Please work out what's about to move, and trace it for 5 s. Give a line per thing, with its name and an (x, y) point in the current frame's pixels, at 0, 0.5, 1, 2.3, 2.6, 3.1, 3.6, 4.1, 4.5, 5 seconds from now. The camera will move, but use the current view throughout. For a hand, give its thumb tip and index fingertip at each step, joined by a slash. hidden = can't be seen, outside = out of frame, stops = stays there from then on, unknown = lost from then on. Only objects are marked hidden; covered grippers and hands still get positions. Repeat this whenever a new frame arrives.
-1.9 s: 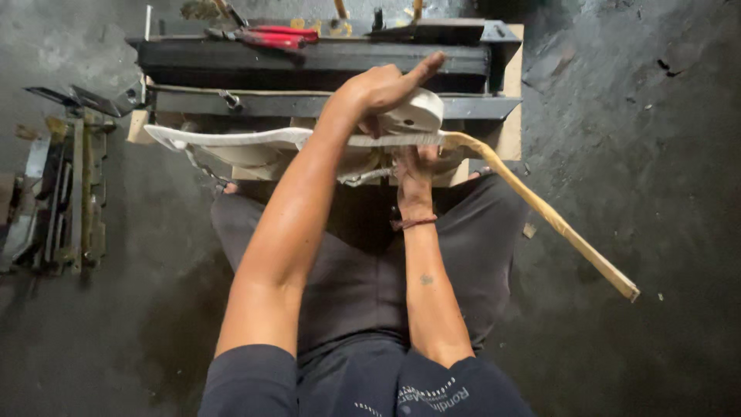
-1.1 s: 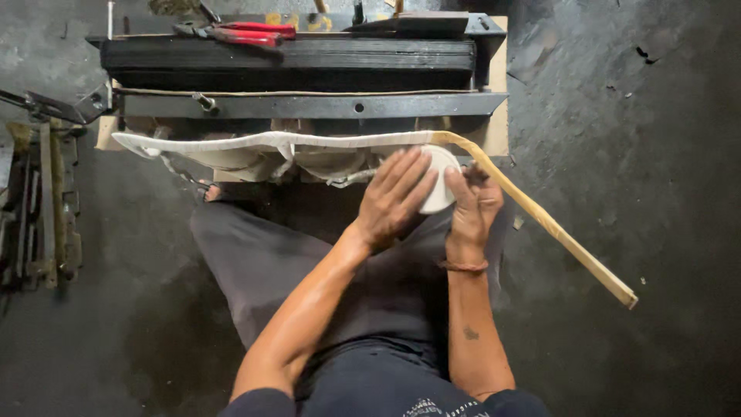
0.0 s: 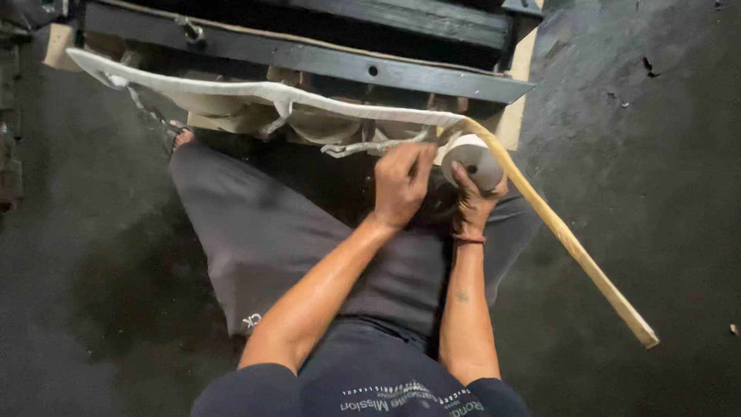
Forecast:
roll of white cloth tape: (472, 164) (453, 163) (422, 134) (504, 102) (495, 139) (450, 141) (432, 143) (439, 115) (437, 106) (397, 89)
left hand: (433, 148)/(434, 145) (441, 147)/(448, 146) (430, 126)/(408, 117) (436, 157)/(430, 129) (435, 143)/(439, 106) (400, 141)/(393, 124) (418, 126)/(413, 143) (445, 112)/(418, 92) (442, 109)/(418, 91) (400, 98)/(368, 74)
right hand: (454, 168)/(483, 153) (456, 173)/(485, 156) (446, 153)/(437, 139) (507, 124)/(514, 82) (479, 150)/(504, 126) (430, 146)/(447, 135) (424, 154)/(427, 139) (451, 153)/(448, 147) (459, 88)/(450, 53) (422, 86)/(401, 61)

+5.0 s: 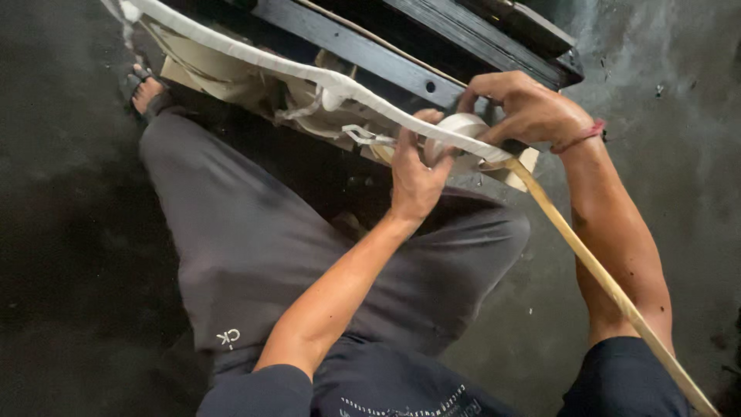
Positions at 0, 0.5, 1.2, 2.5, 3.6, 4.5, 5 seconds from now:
roll of white cloth tape: (455, 139) (562, 112) (487, 188) (434, 115) (532, 138) (461, 201) (460, 202)
left hand: (456, 150)/(434, 114) (454, 157)/(460, 158) (451, 164)/(447, 172) (431, 105)/(411, 93) (461, 163)/(472, 161) (462, 199)/(464, 181) (464, 182)/(466, 176)
right hand: (481, 146)/(467, 112) (537, 136)/(566, 102) (461, 192)/(486, 190) (450, 112)/(437, 84) (522, 154)/(550, 138) (437, 207)/(464, 193) (444, 201)/(456, 191)

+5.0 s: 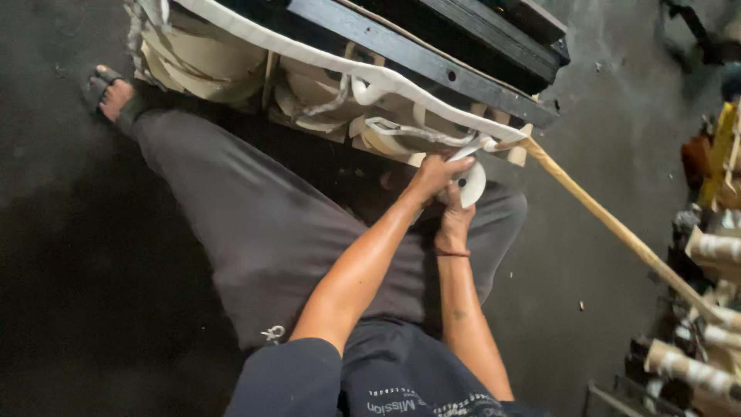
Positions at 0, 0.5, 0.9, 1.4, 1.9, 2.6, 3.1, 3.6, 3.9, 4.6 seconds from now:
roll of white cloth tape: (463, 181) (457, 186) (475, 164) (492, 128) (505, 173) (471, 181) (480, 167) (513, 148) (561, 201) (482, 201)
left hand: (468, 160)/(467, 155) (468, 183)/(459, 162) (482, 157)/(467, 137) (487, 123)/(480, 91) (499, 159)/(500, 144) (481, 180)/(473, 153) (483, 168)/(458, 149) (500, 167)/(483, 131) (511, 205)/(504, 192) (490, 205)/(483, 181)
right hand: (449, 181)/(457, 170) (455, 193)/(442, 182) (558, 145)/(572, 140) (503, 124)/(502, 97) (491, 182)/(516, 169) (478, 191)/(467, 170) (536, 158)/(545, 141) (523, 161)/(530, 125) (552, 204)/(583, 186) (476, 217)/(488, 201)

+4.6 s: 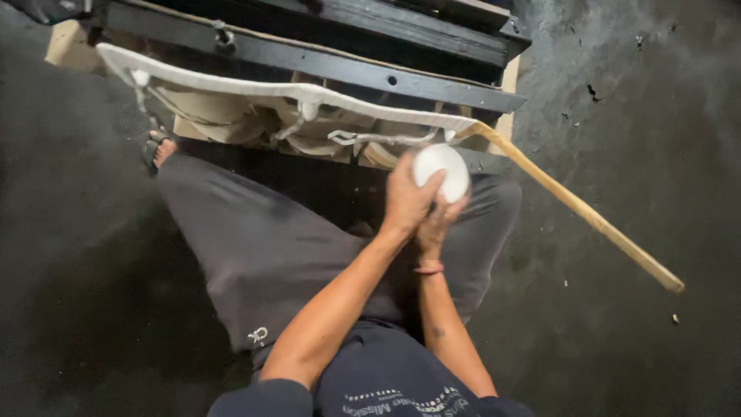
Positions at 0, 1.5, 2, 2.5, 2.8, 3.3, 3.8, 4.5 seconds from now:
roll of white cloth tape: (440, 174) (475, 170) (440, 159) (428, 112) (420, 108) (405, 120) (383, 112) (468, 125)
left hand: (441, 174)/(428, 150) (471, 154)/(476, 155) (447, 166)/(449, 124) (435, 71)/(441, 64) (460, 88)/(431, 70) (423, 149)/(373, 124) (422, 107)/(371, 108) (478, 134)/(479, 107)
right hand: (441, 194)/(458, 176) (481, 181)/(475, 163) (426, 188)/(402, 162) (409, 156)/(400, 142) (388, 146)/(396, 138) (407, 139)/(404, 128) (385, 128)/(381, 120) (490, 187)/(473, 182)

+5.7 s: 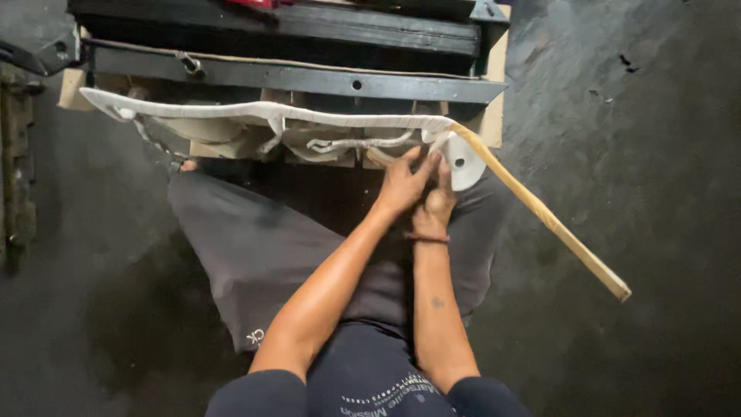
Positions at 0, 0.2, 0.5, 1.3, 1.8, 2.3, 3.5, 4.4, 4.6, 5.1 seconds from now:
roll of white cloth tape: (460, 162) (459, 162) (453, 161) (370, 115) (397, 75) (479, 107) (405, 70) (390, 153) (400, 152) (476, 84)
left hand: (436, 151)/(427, 143) (449, 139)/(455, 143) (449, 131)/(459, 136) (358, 87)/(334, 83) (433, 63)/(409, 51) (498, 83)/(482, 62) (377, 111)/(372, 112) (398, 162)/(370, 135) (403, 166)/(375, 139) (487, 95)/(481, 59)
right hand: (442, 161)/(441, 146) (436, 168)/(450, 151) (465, 167)/(484, 161) (358, 134)/(373, 128) (439, 143)/(441, 137) (454, 125)/(478, 103) (390, 77)/(414, 49) (407, 153)/(429, 147) (415, 153)/(410, 141) (496, 140)/(484, 141)

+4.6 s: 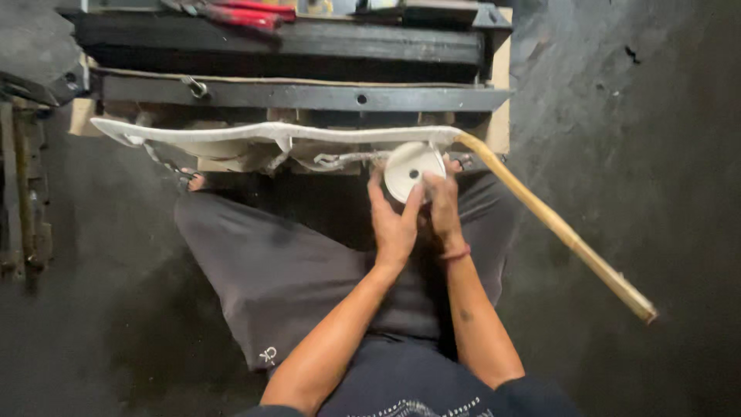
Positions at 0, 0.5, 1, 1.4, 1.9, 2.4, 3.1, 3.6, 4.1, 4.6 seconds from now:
roll of white cloth tape: (415, 174) (492, 104) (513, 122) (479, 163) (496, 159) (458, 91) (476, 180) (462, 192) (495, 118) (486, 184)
left hand: (420, 189)/(389, 163) (504, 114)/(497, 79) (537, 101)/(524, 91) (483, 152)/(481, 147) (507, 133)/(510, 129) (469, 82)/(455, 48) (485, 163)/(489, 150) (473, 180)/(471, 164) (482, 126)/(463, 93) (492, 172)/(491, 153)
right hand: (429, 173)/(423, 160) (515, 157)/(501, 157) (498, 133)/(495, 117) (484, 171)/(469, 157) (574, 93)/(546, 109) (461, 118)/(466, 74) (485, 189)/(493, 182) (522, 173)/(542, 143) (479, 124)/(489, 104) (490, 191)/(548, 190)

